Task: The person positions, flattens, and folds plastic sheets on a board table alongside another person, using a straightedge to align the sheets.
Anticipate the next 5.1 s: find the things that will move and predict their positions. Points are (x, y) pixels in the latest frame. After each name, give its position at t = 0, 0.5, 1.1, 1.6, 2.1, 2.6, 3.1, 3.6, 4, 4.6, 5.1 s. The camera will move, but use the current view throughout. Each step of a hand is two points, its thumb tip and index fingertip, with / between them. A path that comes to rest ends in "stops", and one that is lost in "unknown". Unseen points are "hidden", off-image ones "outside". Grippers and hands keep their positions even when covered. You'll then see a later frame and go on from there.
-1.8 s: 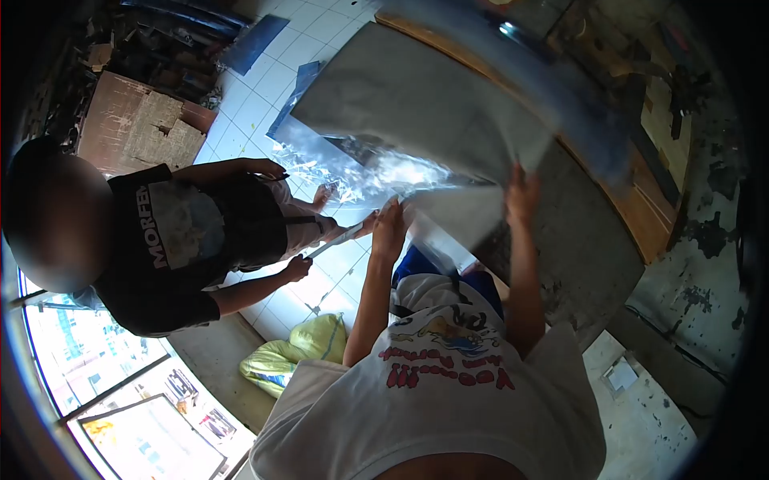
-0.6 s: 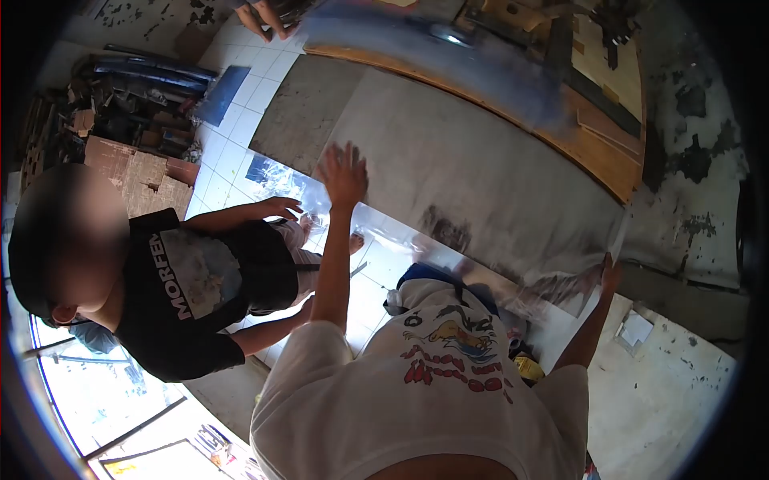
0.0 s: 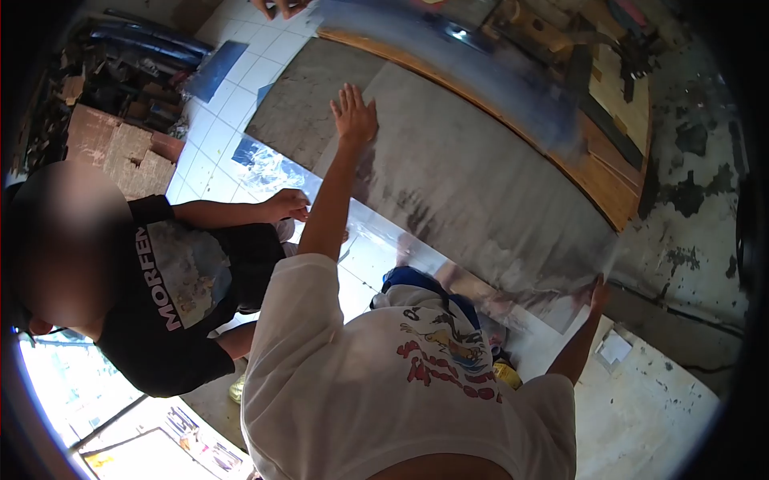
clear plastic sheet: (463, 202) (508, 221) (486, 229) (488, 222) (483, 222) (499, 228) (496, 214) (496, 214) (496, 216) (517, 228) (515, 234)
left hand: (375, 104)/(357, 87) (394, 242)/(389, 236) (373, 217)/(372, 212) (347, 199)/(353, 197) (343, 196)/(347, 194) (337, 195)/(339, 189) (337, 194)/(340, 190) stops
right hand: (600, 274)/(597, 283) (610, 274)/(603, 280) (608, 274)/(603, 276) (605, 281)/(601, 279) (596, 289)/(593, 286) (629, 301)/(628, 292) unknown

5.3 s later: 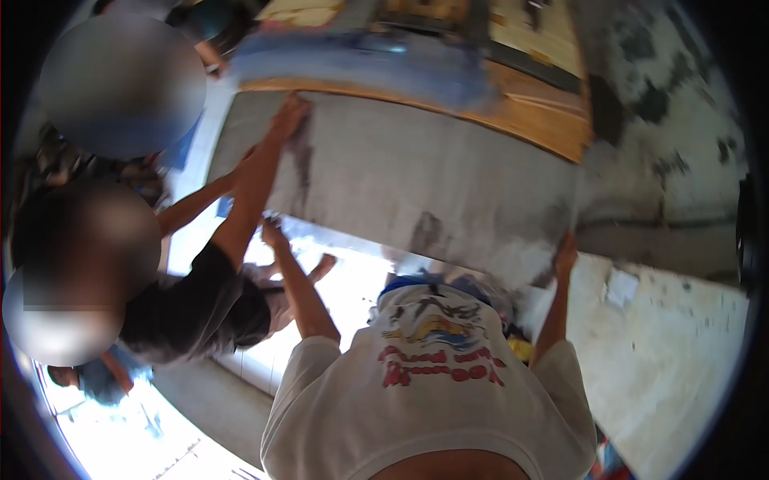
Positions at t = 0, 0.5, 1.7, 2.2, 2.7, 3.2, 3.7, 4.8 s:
clear plastic sheet: (421, 194) (400, 190) (181, 147) (232, 150) (235, 156) (235, 153) (239, 147) (236, 159)
left hand: (262, 217)/(269, 214) (260, 215)/(268, 212) (270, 218)/(265, 213) (240, 217)/(254, 209) (246, 207)/(252, 207) (246, 205)/(253, 209) (246, 206)/(253, 208) (235, 204)/(238, 212)
right hand: (568, 237)/(568, 232) (598, 223)/(591, 217) (116, 87)/(121, 85) (269, 86)/(270, 82) (253, 87)/(269, 85) (242, 90)/(255, 86) (267, 98)/(276, 94) (266, 104)/(272, 94)

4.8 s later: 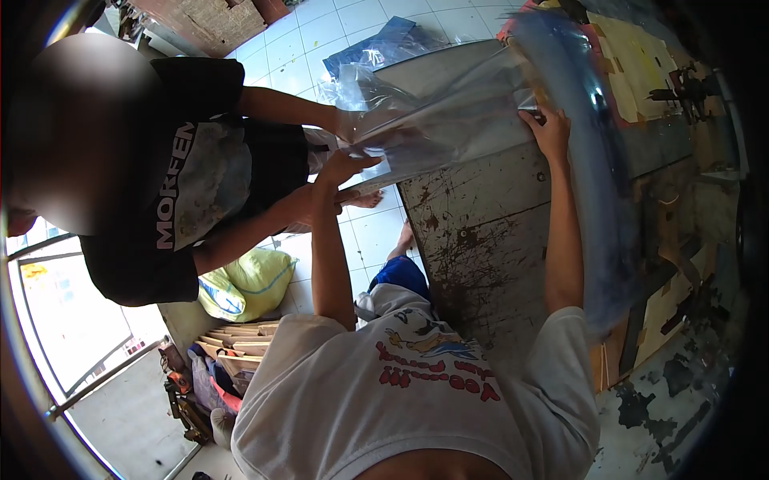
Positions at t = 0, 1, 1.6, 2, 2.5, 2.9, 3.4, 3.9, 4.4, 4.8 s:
clear plastic sheet: (433, 114) (440, 113) (442, 110) (443, 101) (442, 102) (440, 101) (442, 107) (471, 223) (492, 320) (500, 328)
left hand: (381, 159)/(371, 156) (384, 155)/(380, 157) (384, 154)/(379, 160) (382, 157)/(377, 164) (383, 155)/(378, 166) (382, 156)/(378, 163) (385, 159)/(384, 174) (421, 312)/(416, 321) (439, 400)/(439, 403) (408, 266)/(423, 263)
right hand: (522, 114)/(535, 111) (522, 109)/(533, 108) (520, 108)/(537, 112) (520, 110)/(538, 108) (520, 109)/(538, 108) (522, 108)/(542, 116) (527, 113)/(543, 125) (571, 287)/(567, 307) (557, 404)/(550, 412) (562, 405)/(557, 404)

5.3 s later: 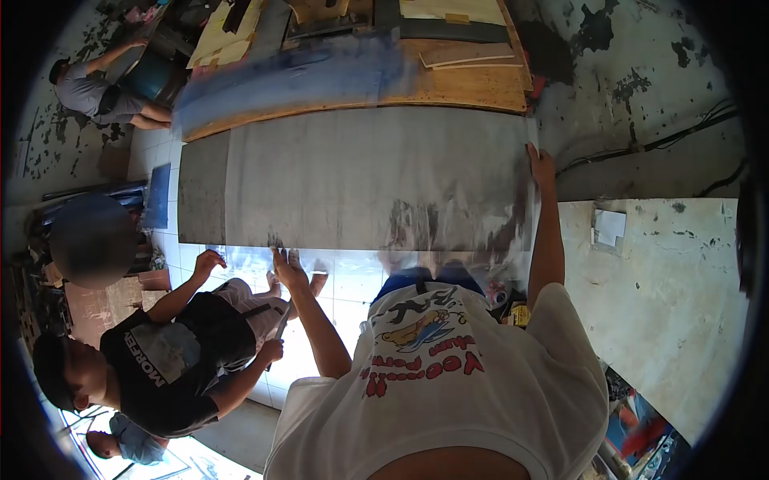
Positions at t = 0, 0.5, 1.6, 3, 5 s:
clear plastic sheet: (375, 190) (368, 193) (347, 190) (355, 191) (359, 204)
left hand: (272, 250)/(275, 245) (259, 247)/(265, 245) (253, 156)/(236, 154) (243, 236)/(225, 239) (232, 246)/(236, 245)
right hand: (529, 146)/(536, 158) (537, 174)/(537, 186) (537, 190)/(536, 193) (530, 189)/(529, 191) (563, 182)/(557, 177)

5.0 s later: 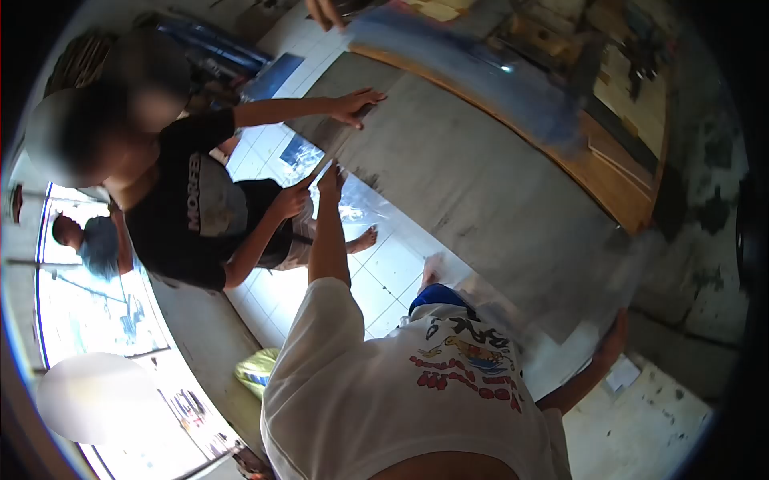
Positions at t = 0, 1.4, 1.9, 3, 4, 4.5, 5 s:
clear plastic sheet: (475, 210) hidden (332, 98) stops

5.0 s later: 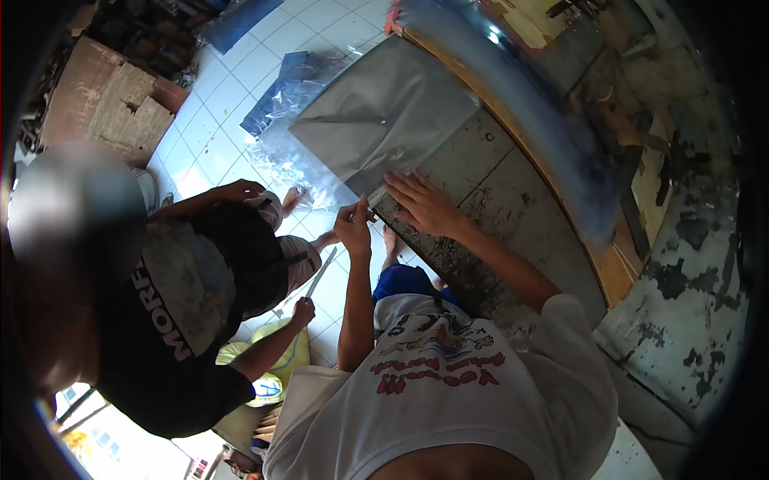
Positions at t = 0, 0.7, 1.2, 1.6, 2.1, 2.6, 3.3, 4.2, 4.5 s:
clear plastic sheet: (379, 126) (378, 125) (395, 147) (430, 197) (492, 257) (520, 275) (536, 291) (528, 266) (502, 248)
left hand: (364, 200)/(364, 206) (364, 199)/(366, 204) (377, 228)/(380, 231) (456, 290)/(452, 285) (489, 327)/(488, 317) (541, 385)/(536, 374) (520, 242)/(514, 222) (468, 184)/(453, 159) (430, 247)/(389, 238)
right hand: (402, 205)/(397, 175) (439, 153)/(455, 152) (444, 176)/(440, 185) (514, 239)/(504, 236) (563, 320)/(554, 319) (574, 352)/(568, 353) (574, 352)/(567, 355) (602, 316)/(596, 313) (580, 344)/(574, 342)

